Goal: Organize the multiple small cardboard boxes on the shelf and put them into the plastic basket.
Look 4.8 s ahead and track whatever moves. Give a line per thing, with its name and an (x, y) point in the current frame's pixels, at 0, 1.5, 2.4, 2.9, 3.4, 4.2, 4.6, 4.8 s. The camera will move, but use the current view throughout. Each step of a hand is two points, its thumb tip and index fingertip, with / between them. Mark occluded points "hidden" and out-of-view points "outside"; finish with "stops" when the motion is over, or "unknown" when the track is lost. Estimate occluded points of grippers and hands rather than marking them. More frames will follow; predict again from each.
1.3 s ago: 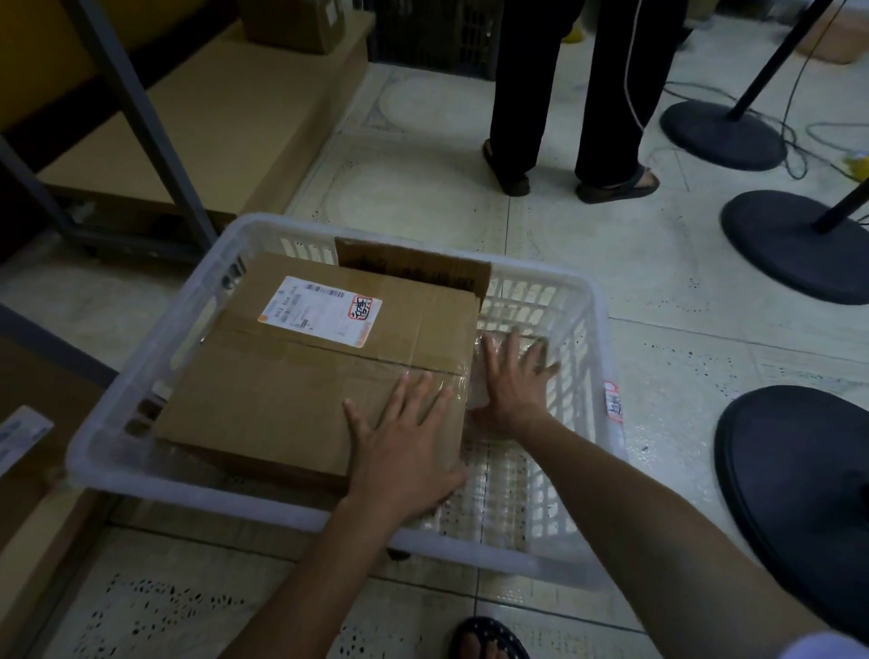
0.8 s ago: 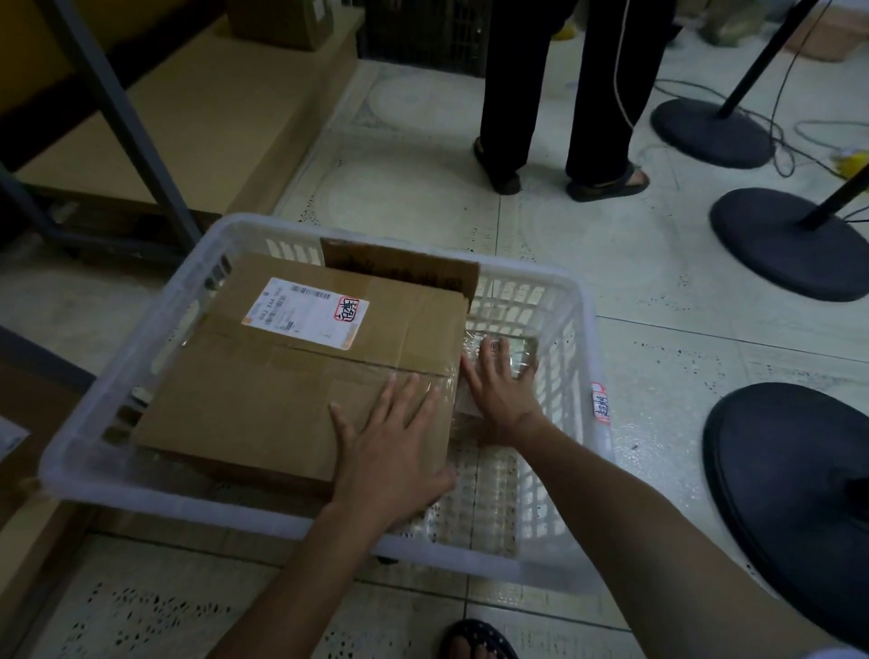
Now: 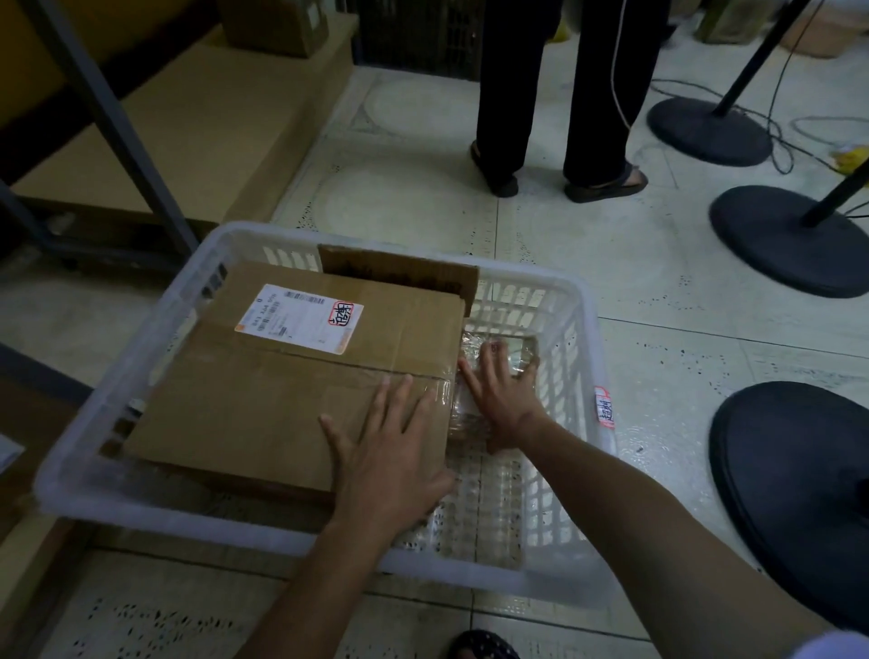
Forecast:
small tape-wrapped box: (492, 386) (493, 384) (491, 420) (483, 416) (486, 410) stops
left hand: (457, 462)/(430, 375) (447, 471)/(456, 398) (456, 495)/(462, 404) (459, 472)/(424, 385) unknown
right hand: (479, 446)/(465, 350) (481, 437)/(464, 352) (482, 457)/(478, 383) (483, 445)/(473, 357) outside unknown

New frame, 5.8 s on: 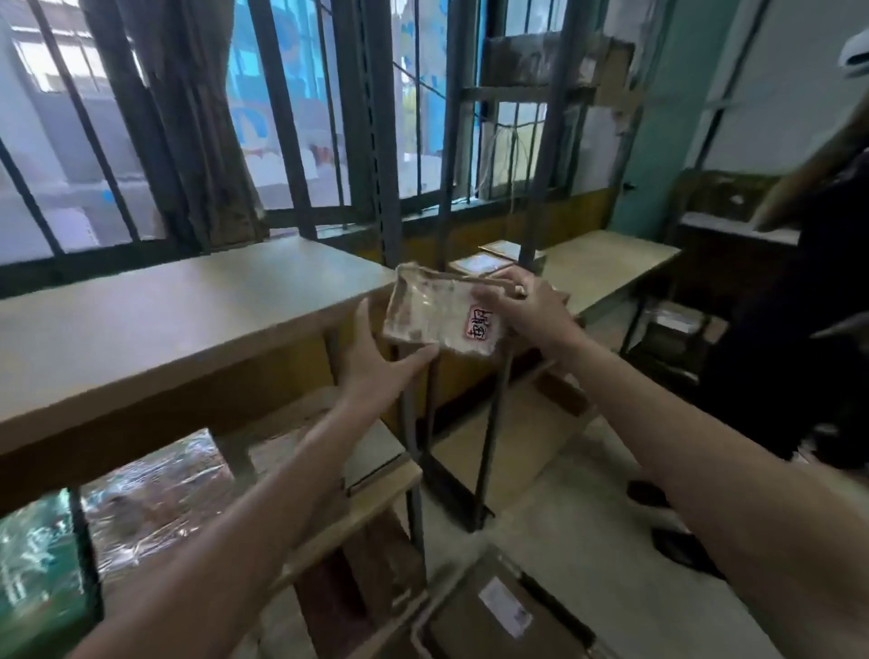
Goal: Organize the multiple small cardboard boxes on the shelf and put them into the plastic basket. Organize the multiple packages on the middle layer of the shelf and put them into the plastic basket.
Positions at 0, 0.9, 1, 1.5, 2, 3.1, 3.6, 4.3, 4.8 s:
small taped box with red-stamped label: (447, 312) (627, 630) outside outside outside outside outside hidden hidden
left hand: (436, 347)/(373, 294) outside/(595, 628) outside outside outside outside/(491, 631) (374, 550)/(375, 515) unknown
right hand: (471, 286)/(479, 285) outside/(636, 633) outside outside outside (567, 650)/(585, 638) (439, 457)/(442, 447) outside outside

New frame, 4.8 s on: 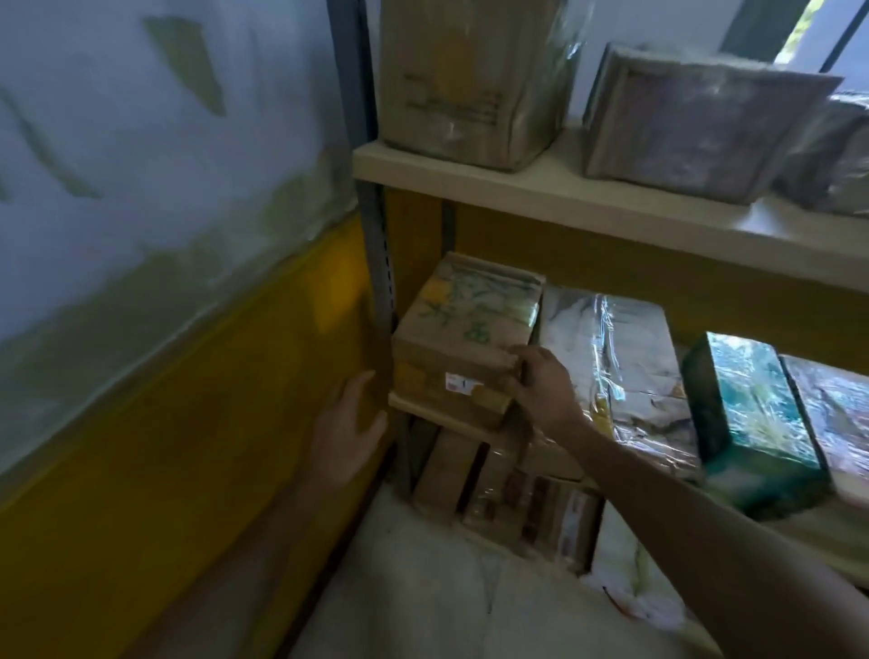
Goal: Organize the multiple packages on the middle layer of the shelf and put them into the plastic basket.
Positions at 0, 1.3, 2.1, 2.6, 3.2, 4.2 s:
brown box with green print: (466, 336) (473, 337) (469, 358) (458, 322) stops
large box with yellow tape and blue sticker: (611, 380) (611, 380) (611, 380) (611, 380) (597, 382) (649, 425)
left hand: (382, 410)/(367, 371) (424, 323)/(415, 313) (434, 326)/(430, 320) (413, 407)/(436, 370) (549, 453)/(560, 414) (579, 469)/(552, 350)
right hand: (504, 380)/(507, 352) (556, 281)/(538, 290) (483, 369)/(524, 353) (495, 324)/(510, 317) (625, 448)/(647, 414) (738, 412)/(746, 440)

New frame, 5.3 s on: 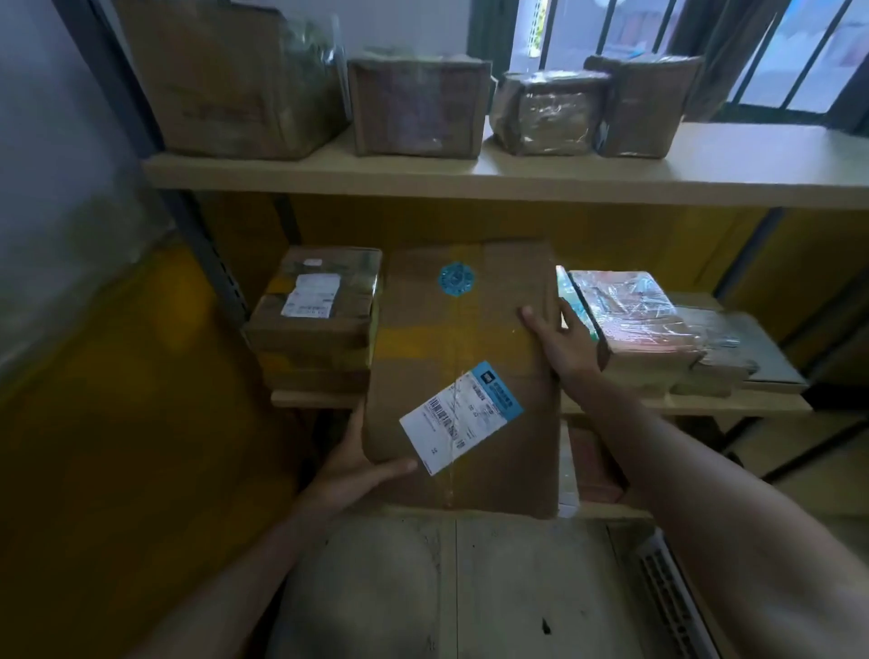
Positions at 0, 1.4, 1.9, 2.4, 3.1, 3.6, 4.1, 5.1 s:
large box with yellow tape and blue sticker: (463, 378) (449, 329) stops
teal taped box: (573, 299) (548, 322) (560, 350) (561, 338) (551, 340) (518, 345) (525, 337) (486, 344)
pinkish taped box with red-marked label: (635, 326) (635, 326) (635, 326) (635, 326) (635, 326) (635, 326) (626, 325) (606, 333)
left hand: (422, 466)/(377, 394) (516, 387)/(512, 361) (514, 374)/(509, 327) (573, 332)/(567, 331) (610, 385)/(565, 317) (555, 356)/(531, 324) (566, 340)/(555, 312) (612, 392)/(576, 357)
right hand: (524, 304)/(555, 299) (545, 369)/(532, 309) (571, 324)/(557, 292) (632, 260)/(623, 245) (590, 289)/(592, 267) (549, 326)/(546, 305) (589, 298)/(585, 290) (656, 361)/(647, 324)

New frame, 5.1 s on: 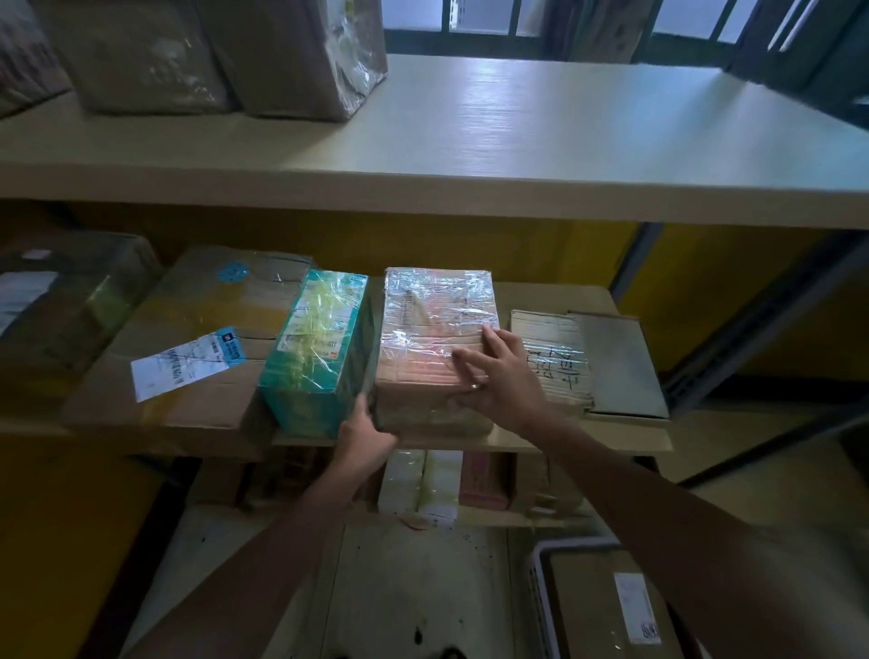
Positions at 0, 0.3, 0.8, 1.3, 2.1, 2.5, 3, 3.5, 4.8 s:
pinkish taped box with red-marked label: (434, 347) (442, 354) (421, 410) (432, 430) (551, 514) (633, 626) (650, 650) (666, 619) (661, 614)
left hand: (398, 435)/(369, 384) (384, 431)/(368, 359) (395, 401)/(372, 373) (404, 381)/(397, 383) (505, 514)/(500, 457) (602, 597)/(604, 584) (637, 625)/(613, 556) (635, 642)/(649, 601) (505, 441)/(502, 400)
right hand: (447, 400)/(453, 346) (459, 348)/(464, 317) (471, 299)/(473, 290) (464, 358)/(479, 329) (640, 513)/(666, 451) (697, 658)/(695, 633) outside outside (571, 427)/(590, 387)

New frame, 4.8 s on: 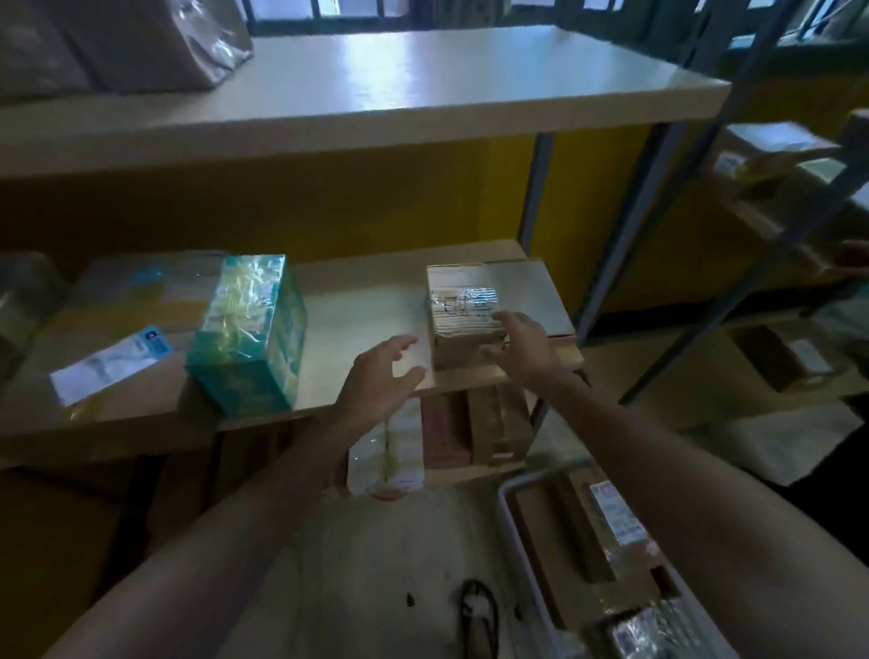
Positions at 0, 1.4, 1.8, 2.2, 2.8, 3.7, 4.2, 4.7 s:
small corrugated box with handwriting: (463, 315) (405, 313) (383, 321) (350, 312) stops
flat cardboard mailer box: (532, 299) (532, 299) (532, 299) (532, 299) (501, 311) (500, 299) (498, 328) (492, 308)
left hand: (422, 365)/(416, 333) (405, 330)/(387, 314) (382, 352)/(341, 329) (358, 343)/(338, 308) (482, 375)/(467, 339) (482, 310)/(459, 302) (491, 367)/(454, 324) (464, 391)/(452, 356)
right hand: (481, 348)/(494, 313) (415, 279)/(413, 277) (388, 319)/(402, 292) (371, 304)/(387, 276) (507, 380)/(498, 325) (521, 252)/(522, 228) (515, 317)/(537, 287) (507, 350)/(510, 313)

